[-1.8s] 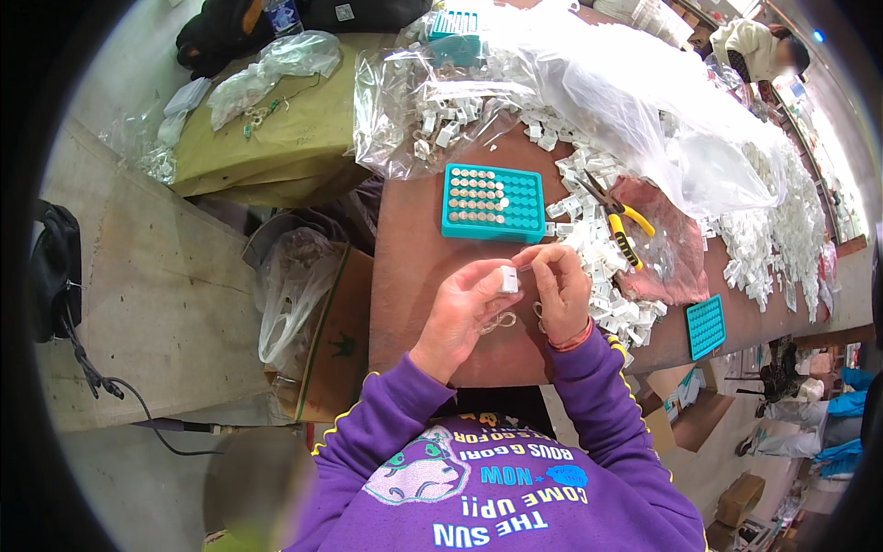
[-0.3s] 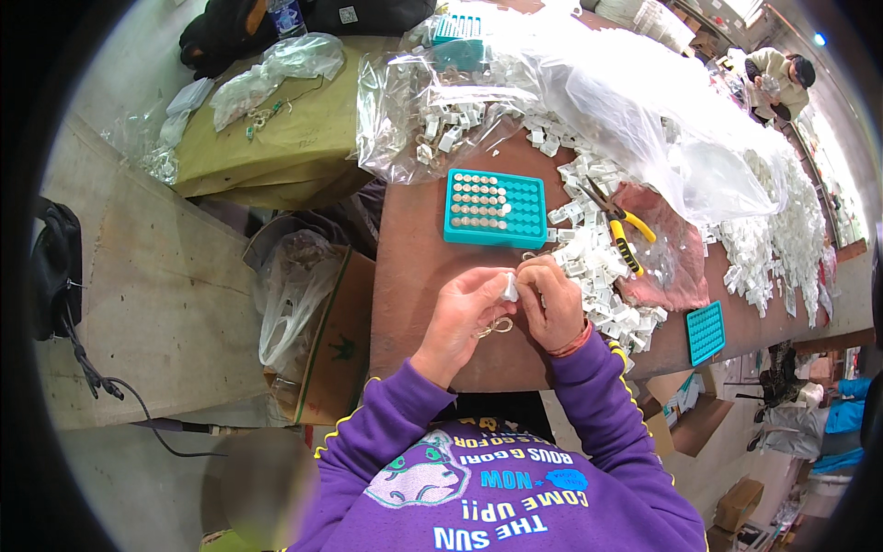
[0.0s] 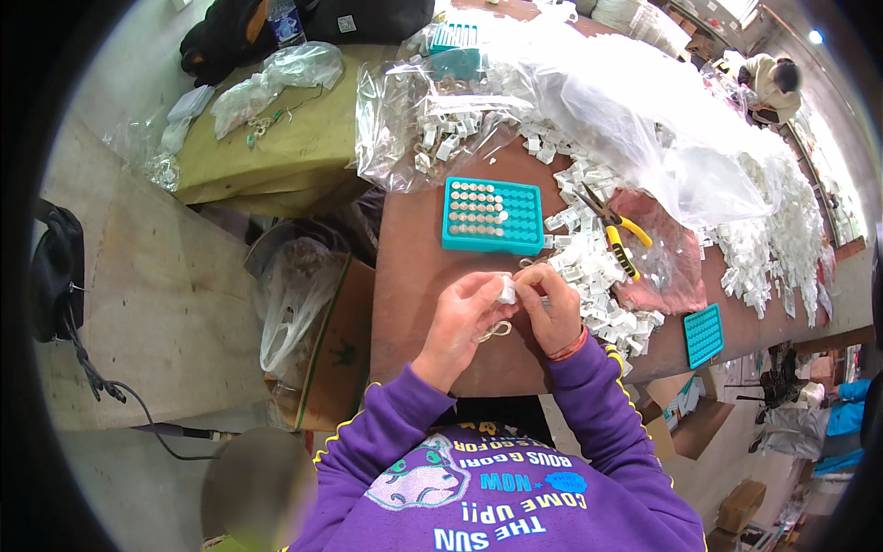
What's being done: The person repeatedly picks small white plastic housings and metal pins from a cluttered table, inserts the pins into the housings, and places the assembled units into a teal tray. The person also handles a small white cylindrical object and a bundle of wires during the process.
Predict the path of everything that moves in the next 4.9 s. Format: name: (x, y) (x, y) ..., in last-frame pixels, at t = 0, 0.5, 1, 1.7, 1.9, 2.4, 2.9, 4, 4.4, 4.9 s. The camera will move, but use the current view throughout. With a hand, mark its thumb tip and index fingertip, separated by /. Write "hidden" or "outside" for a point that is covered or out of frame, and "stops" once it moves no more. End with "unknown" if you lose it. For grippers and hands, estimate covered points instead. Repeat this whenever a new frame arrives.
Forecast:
white plastic housing with wire: (506, 290) (510, 308) (551, 299) hidden hidden hidden hidden hidden hidden hidden
white hinged plastic housing: hidden hidden hidden (462, 195) (449, 285) (467, 299) (437, 313) (481, 311) (496, 319) (493, 313)
wire bundle with small circuit board: hidden hidden hidden hidden hidden (552, 270) (521, 323) (514, 370) (505, 389) (520, 372)
left hand: (493, 279)/(506, 279) (504, 289)/(503, 265) (550, 221)/(543, 204) (480, 214)/(485, 191) (454, 268)/(462, 252) (507, 297)/(500, 267) (479, 305)/(483, 293) (487, 335)/(481, 310) (494, 348)/(487, 330) (495, 334)/(486, 326)
right hand: (518, 288)/(520, 285) (530, 284)/(534, 272) (573, 276)/(568, 274) (548, 264)/(547, 262) (565, 238)/(566, 234) (565, 252)/(558, 253) (542, 309)/(542, 298) (506, 334)/(499, 332) (504, 352)/(503, 347) (508, 342)/(504, 342)

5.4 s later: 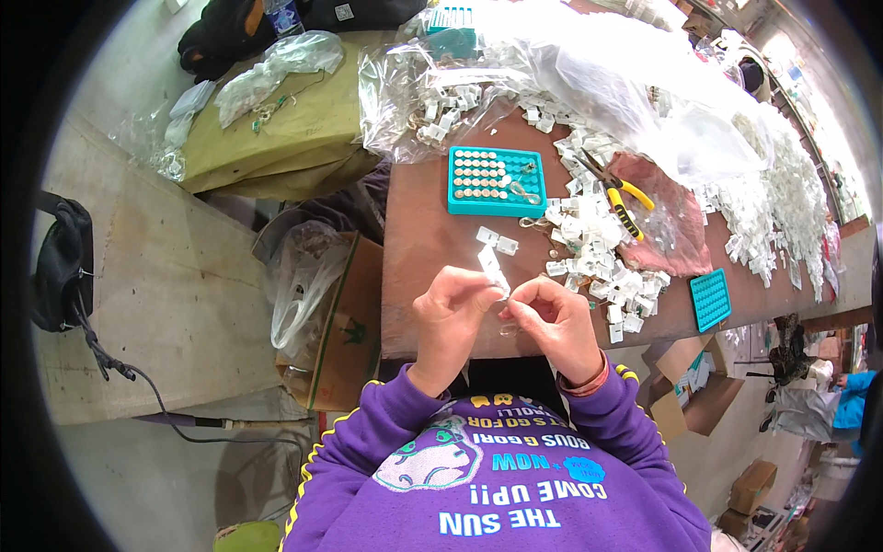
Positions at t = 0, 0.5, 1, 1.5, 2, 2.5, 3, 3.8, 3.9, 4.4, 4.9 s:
white hinged plastic housing: (493, 269) (495, 269) (474, 211) (462, 212) (471, 207) (471, 206) (485, 207) (503, 210) (509, 213) (507, 211) (479, 209)
wire bundle with small circuit board: (509, 326) (501, 328) (493, 257) (482, 256) (487, 259) (487, 256) (489, 260) (490, 270) (493, 271) (495, 273) (485, 266)
coiled thin wire bundle: (524, 192) (524, 192) (524, 192) (533, 235) (523, 282) stops
silver button cell battery: hidden hidden hidden hidden hidden (504, 167) (499, 196) hidden hidden hidden hidden
left hand: (497, 289)/(486, 281) (485, 279)/(487, 279) (465, 216)/(473, 217) (453, 219)/(458, 218) (459, 216)/(467, 214) (460, 215)/(467, 210) (473, 221)/(477, 215) (490, 232)/(496, 222) (492, 234)/(501, 223) (486, 231)/(499, 223) (464, 220)/(474, 215)
right hand: (511, 306)/(512, 305) (505, 304)/(501, 305) (547, 196)/(551, 183) (549, 241)/(555, 233) (510, 180)/(515, 176) (512, 165)/(510, 157) (510, 207)/(511, 198) (511, 235)/(510, 229) (516, 238)/(513, 233) (512, 239)/(503, 225) (510, 199)/(510, 190)

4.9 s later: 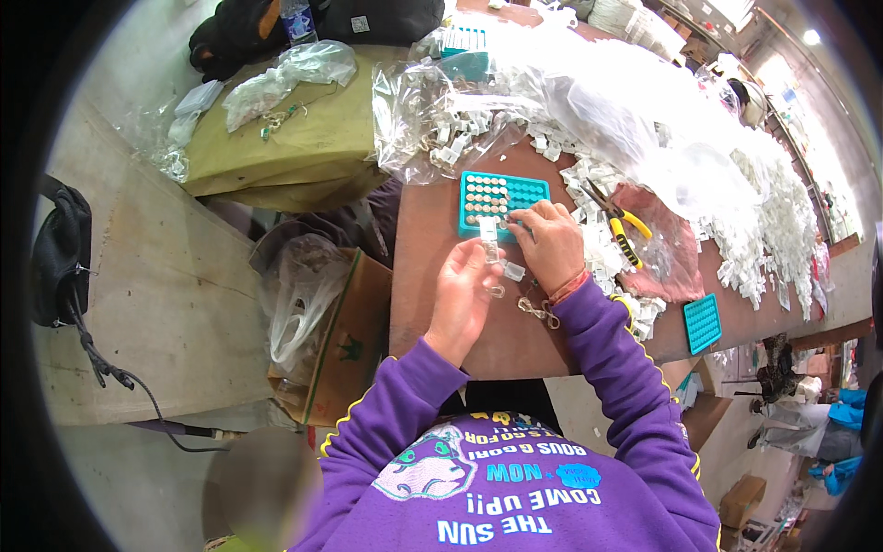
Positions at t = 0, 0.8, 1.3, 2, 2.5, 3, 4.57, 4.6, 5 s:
white hinged plastic housing: (488, 235) (497, 235) (455, 222) (484, 244) (508, 263) (506, 261) (499, 250) stops
left hand: (474, 244)/(483, 240) (484, 254)/(491, 246) (447, 241)/(456, 233) (464, 254)/(481, 248) (498, 263)/(511, 252) (491, 254)/(509, 246) (484, 247)/(492, 238) stops
right hand: (518, 225)/(518, 217) (504, 254)/(507, 250) (482, 259)/(486, 243) (491, 277)/(483, 255) (512, 272)/(509, 254) (511, 271)/(508, 253) (565, 301)/(563, 298) (565, 305)/(564, 302) (562, 296)/(563, 296)

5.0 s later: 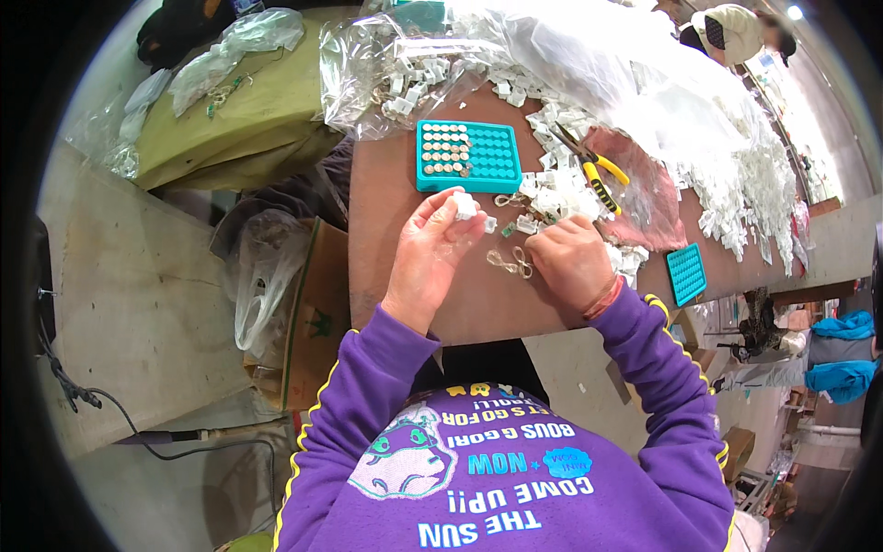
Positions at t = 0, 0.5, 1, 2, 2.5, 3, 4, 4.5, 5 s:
white hinged plastic housing: (465, 206) (473, 214) (488, 222) (487, 226) (488, 224) (487, 228) hidden hidden hidden
white hinged plastic housing: hidden hidden hidden hidden hidden hidden hidden (527, 78) (456, 244)
left hand: (446, 201)/(460, 194) (456, 208)/(470, 199) (472, 213)/(487, 206) (476, 214)/(491, 209) (473, 215)/(490, 211) (475, 217)/(490, 212) (533, 109)/(550, 95) (525, 80)/(521, 81) (442, 215)/(459, 208)
right hand: (536, 248)/(538, 248) (504, 232)/(503, 220) (512, 216)/(515, 211) (501, 223)/(507, 220) (504, 223)/(508, 220) (501, 227)/(504, 224) (508, 283)/(510, 274) (554, 234)/(558, 222) (560, 207)/(565, 196)

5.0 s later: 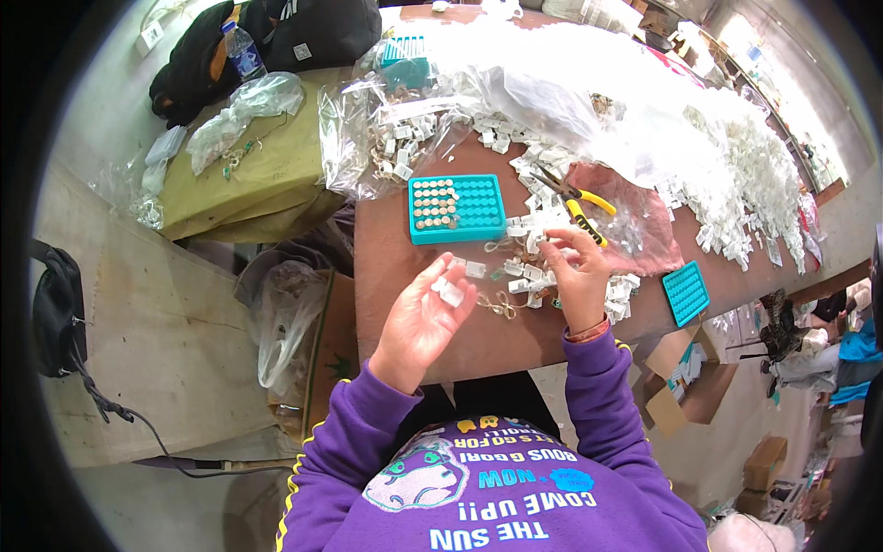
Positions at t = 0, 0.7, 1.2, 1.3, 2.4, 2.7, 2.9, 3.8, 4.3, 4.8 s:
white hinged plastic housing: (448, 290) (462, 274) (445, 282) (445, 282) (461, 287) (460, 280) (464, 294) (472, 281) (481, 285) (494, 298)
wire bundle with small circuit board: (567, 255) (511, 315) (518, 326) (520, 327) (512, 320) (505, 329) (498, 333) (502, 338) (504, 348) (511, 365)
left hand: (434, 265)/(449, 257) (494, 272)/(505, 265) (483, 280)/(490, 277) (483, 280)/(490, 277) (469, 295)/(478, 280) (466, 289)/(476, 279) (457, 286)/(471, 268) (473, 303)/(469, 284) (479, 313)/(474, 298) (488, 324)/(483, 311)
right hand: (543, 247)/(548, 235) (514, 265)/(495, 251) (506, 299)/(500, 311) (508, 301)/(502, 312) (514, 282)/(509, 278) (502, 292)/(496, 289) (491, 297)/(485, 297) (487, 299)/(482, 301) (496, 303)/(492, 310) (500, 320)/(498, 326)

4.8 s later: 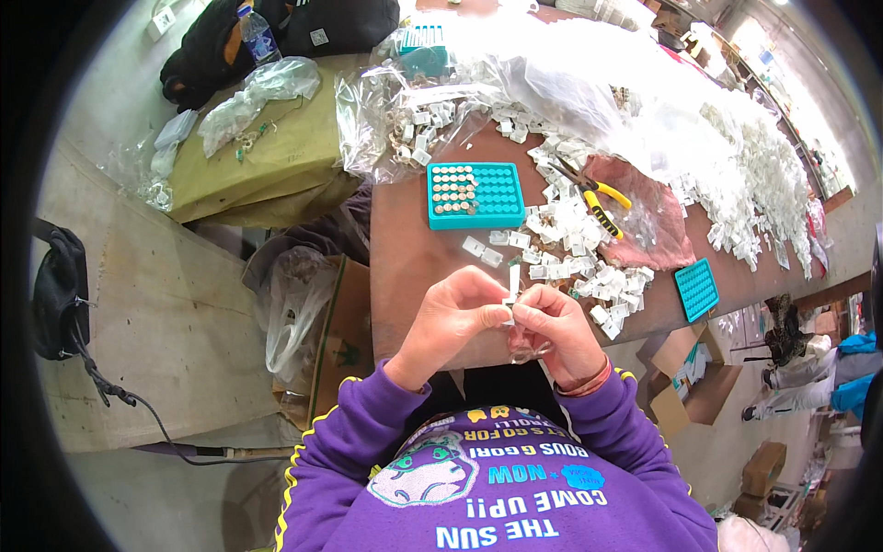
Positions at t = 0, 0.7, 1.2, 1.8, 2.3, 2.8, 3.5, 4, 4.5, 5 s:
white hinged plastic housing: (513, 284) (499, 281) (500, 286) (490, 279) (481, 260) (488, 246) (462, 232) (442, 229) stops
wire bundle with small circuit board: (528, 352) (520, 291) (523, 290) (537, 302) (520, 297) (522, 298) (486, 287) (462, 279) stops
left hand: (507, 310)/(501, 297) (500, 296)/(491, 289) (498, 292)/(494, 291) (489, 285)/(484, 287) (479, 272)/(472, 267) (485, 266)/(475, 257) (449, 239)/(459, 234) (431, 239)/(438, 235) stops
right hand: (518, 306)/(516, 313) (515, 318)/(517, 314) (517, 312)/(519, 314) (506, 296)/(509, 298) (497, 302)/(496, 304) (500, 284)/(505, 278) (480, 263)/(483, 254) (473, 172)/(470, 168) (479, 172)/(477, 164) (477, 163)/(471, 157)

